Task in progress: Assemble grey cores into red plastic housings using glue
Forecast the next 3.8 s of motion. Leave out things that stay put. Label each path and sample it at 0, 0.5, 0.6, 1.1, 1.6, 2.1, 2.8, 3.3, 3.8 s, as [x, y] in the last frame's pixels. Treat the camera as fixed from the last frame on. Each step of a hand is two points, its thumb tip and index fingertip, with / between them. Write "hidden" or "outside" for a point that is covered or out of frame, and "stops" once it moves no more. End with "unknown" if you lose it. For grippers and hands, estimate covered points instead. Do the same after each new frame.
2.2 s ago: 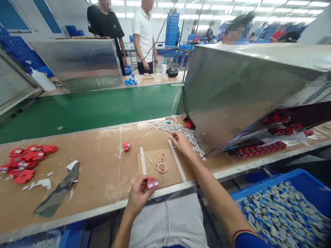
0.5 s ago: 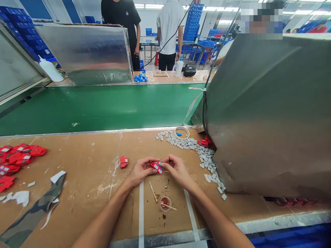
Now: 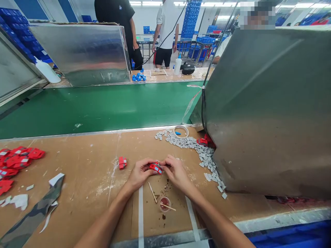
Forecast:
red plastic housing: [156, 168] [158, 167] [158, 167] [155, 170] [159, 168] [158, 170] [157, 176] [158, 177] [157, 182]
small grey core: [160, 165] [160, 164] [161, 164] [161, 164] [161, 165] [159, 167] hidden hidden [157, 178]
left hand: [156, 173]/[158, 163] [160, 170]/[160, 162] [160, 171]/[160, 163] [158, 172]/[158, 167] [161, 171]/[160, 162] [156, 171]/[159, 165] [154, 174]/[160, 170] [158, 177]/[162, 171] [154, 184]/[155, 179]
right hand: [161, 166]/[159, 168] [162, 164]/[160, 164] [162, 164]/[160, 164] [159, 167]/[158, 169] [162, 165]/[161, 166] [162, 168]/[164, 171] [160, 174]/[162, 176] [162, 177]/[163, 179] [161, 189]/[156, 175]

